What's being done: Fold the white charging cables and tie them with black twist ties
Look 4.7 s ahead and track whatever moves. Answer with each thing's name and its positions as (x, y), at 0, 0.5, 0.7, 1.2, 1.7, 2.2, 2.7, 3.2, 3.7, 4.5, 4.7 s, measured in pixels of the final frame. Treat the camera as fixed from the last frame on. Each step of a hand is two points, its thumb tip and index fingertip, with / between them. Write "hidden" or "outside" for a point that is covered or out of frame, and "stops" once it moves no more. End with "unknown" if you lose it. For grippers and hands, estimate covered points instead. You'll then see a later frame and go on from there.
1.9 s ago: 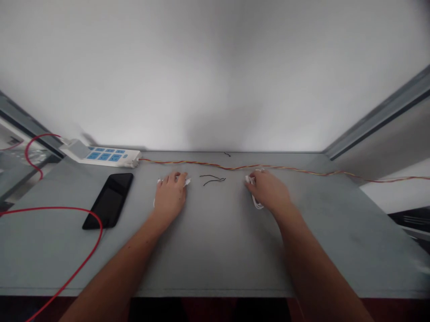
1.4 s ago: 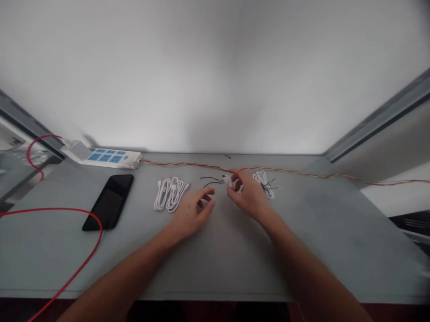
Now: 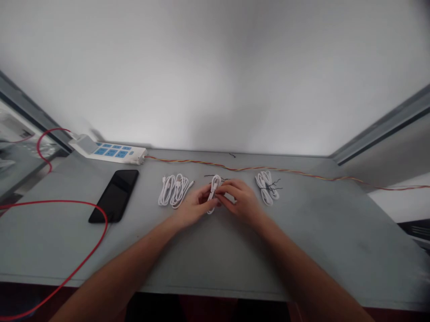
white charging cable: (214, 193) (212, 192) (212, 191) (210, 189) (203, 184) (195, 181) (188, 181) (184, 187) (179, 193) stops
white charging cable: (272, 186) (272, 186) (272, 186) (272, 186) (272, 186) (272, 186) (272, 186) (274, 184) (239, 189) (216, 195) (217, 195)
white charging cable: (264, 190) (264, 190) (264, 190) (264, 190) (264, 190) (264, 190) (264, 190) (264, 190) (258, 192) (251, 195) (255, 188)
black twist tie: (217, 194) (216, 190) (216, 193) (216, 194) (213, 195) (215, 187) (228, 174) stops
black twist tie: (276, 188) (276, 188) (276, 188) (276, 188) (276, 188) (276, 188) (276, 186) (275, 185) (243, 188) (226, 196) (225, 196)
left hand: (223, 200)/(227, 187) (214, 192)/(219, 188) (221, 203)/(220, 184) (220, 197)/(214, 177) (210, 187)/(208, 196) (207, 182)/(204, 182) (194, 185)/(199, 170) (192, 185)/(199, 178) (225, 202)/(226, 190) (221, 194)/(216, 179) (220, 193)/(217, 179)
right hand: (218, 194)/(216, 194) (221, 192)/(216, 191) (220, 194)/(215, 194) (218, 197)/(214, 196) (219, 197)/(216, 197) (222, 188)/(222, 189) (271, 175)/(271, 174) (279, 186)/(281, 195) (249, 184)/(250, 191) (246, 185)/(248, 190) (232, 189)/(229, 186)

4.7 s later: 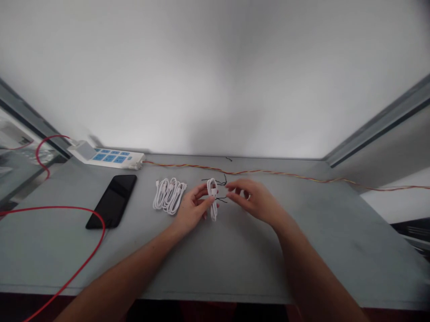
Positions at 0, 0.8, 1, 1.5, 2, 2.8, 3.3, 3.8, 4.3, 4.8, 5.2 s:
white charging cable: (213, 198) (205, 194) (203, 195) (187, 194) (189, 192) (184, 185) (179, 191) stops
white charging cable: (246, 193) (246, 193) (246, 193) (246, 193) (246, 193) (255, 193) (238, 192) (214, 196) (218, 198) (211, 194) (206, 192)
black twist tie: (221, 199) (213, 196) (214, 191) (219, 189) (219, 188) (224, 186) stops
black twist tie: hidden hidden hidden hidden hidden (253, 192) (237, 191) (217, 195) (220, 200) (215, 199) (216, 194)
left hand: (216, 197)/(214, 183) (211, 194)/(207, 180) (209, 194)/(210, 184) (207, 188)/(198, 186) (202, 187)/(202, 186) (187, 190)/(190, 180) (218, 198)/(220, 195) (217, 195)/(217, 198) (216, 199)/(220, 197) (212, 193)/(216, 193) (207, 188)/(214, 194)
right hand: (229, 192)/(226, 190) (219, 193)/(221, 201) (223, 190)/(226, 199) (229, 187)/(234, 195) (229, 185)/(234, 194) (254, 176)/(256, 177) (238, 188)/(237, 194) (223, 196)/(218, 197) (224, 199)/(223, 205) (216, 193)/(216, 197) (220, 193)/(223, 201)

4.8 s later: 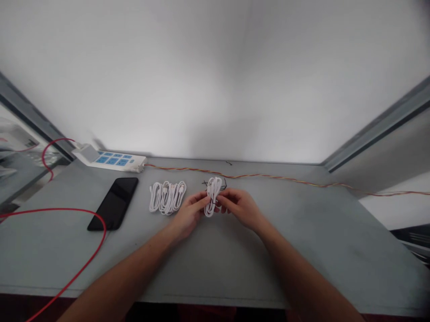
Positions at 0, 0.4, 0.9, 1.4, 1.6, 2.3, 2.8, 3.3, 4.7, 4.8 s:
white charging cable: (212, 197) (206, 195) (198, 190) (192, 187) (190, 187) (192, 185) (210, 197) (212, 197) (218, 199) (218, 199)
black twist tie: (215, 202) (216, 197) (215, 194) (217, 194) (215, 195) (222, 179) (234, 182) stops
left hand: (213, 196)/(216, 196) (207, 192)/(214, 198) (208, 193)/(206, 189) (204, 189)/(201, 196) (204, 189)/(200, 195) (204, 187)/(204, 189) (210, 195)/(220, 200) (216, 198)/(220, 202) (213, 209)/(216, 196) (213, 208)/(216, 194)
right hand: (217, 196)/(216, 200) (221, 196)/(223, 204) (222, 194)/(224, 202) (227, 195)/(231, 205) (224, 197)/(223, 205) (230, 185)/(228, 190) (216, 193)/(210, 192) (215, 199)/(211, 192) (220, 197)/(219, 192) (220, 198)/(218, 193)

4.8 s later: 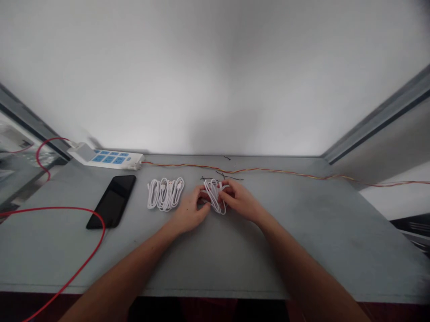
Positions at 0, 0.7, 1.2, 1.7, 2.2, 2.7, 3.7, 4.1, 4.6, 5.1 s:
white charging cable: (216, 195) (213, 191) (217, 188) (212, 190) (213, 186) (212, 179) (215, 191) (220, 188) (216, 196) (216, 200)
left hand: (211, 203)/(214, 190) (209, 198)/(204, 192) (210, 195)/(199, 182) (207, 190)/(211, 186) (183, 174)/(184, 172) (126, 166)/(127, 165) (211, 202)/(202, 205) (206, 201)/(195, 202) (189, 179)/(187, 187) (201, 191)/(201, 187)
right hand: (218, 194)/(216, 189) (216, 189)/(222, 189) (226, 182)/(225, 178) (218, 189)/(218, 185) (246, 166)/(233, 172) (281, 155)/(268, 160) (231, 194)/(230, 194) (235, 175)/(237, 171) (241, 201)/(243, 201) (230, 198)/(236, 199)

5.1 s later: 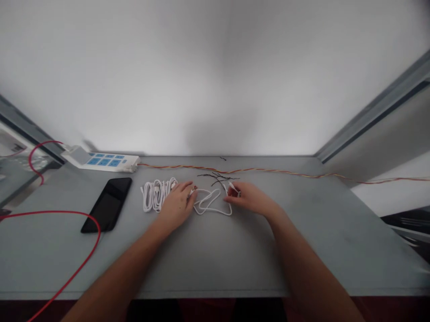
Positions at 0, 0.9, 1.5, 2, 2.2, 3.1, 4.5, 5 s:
white charging cable: (212, 200) (210, 204) (209, 202) (210, 202) (209, 203) (212, 198) (206, 190) (209, 194)
left hand: (196, 192)/(197, 188) (197, 192)/(199, 190) (199, 198)/(202, 196) (199, 199)/(202, 199) (200, 199)/(203, 198) (194, 200)/(199, 190) (190, 182)/(192, 184) (196, 187)/(198, 184)
right hand: (226, 198)/(232, 199) (225, 190)/(224, 188) (219, 200)/(217, 198) (215, 201)/(212, 199) (214, 202)/(212, 200) (224, 184)/(226, 187) (220, 190)/(219, 195) (218, 200)/(215, 198)

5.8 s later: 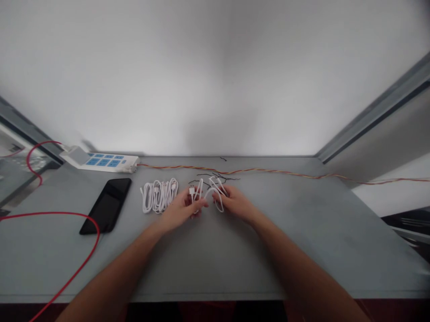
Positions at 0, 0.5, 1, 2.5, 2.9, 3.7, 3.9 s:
white charging cable: (209, 194) (204, 198) (203, 196) (217, 201) (201, 185) (207, 189) (207, 190)
black twist tie: (198, 181) (198, 181) (198, 181) (198, 181) (211, 186) (201, 198) (201, 198)
left hand: (207, 200)/(203, 196) (201, 195)/(202, 194) (209, 212)/(207, 191) (209, 210)/(213, 216) (195, 191)/(203, 196) (202, 195)/(209, 190) (199, 198)/(205, 187)
right hand: (211, 194)/(215, 200) (202, 203)/(200, 206) (201, 203)/(199, 201) (207, 198)/(212, 202) (215, 190)/(217, 186) (204, 199)/(202, 206) (200, 198)/(204, 211)

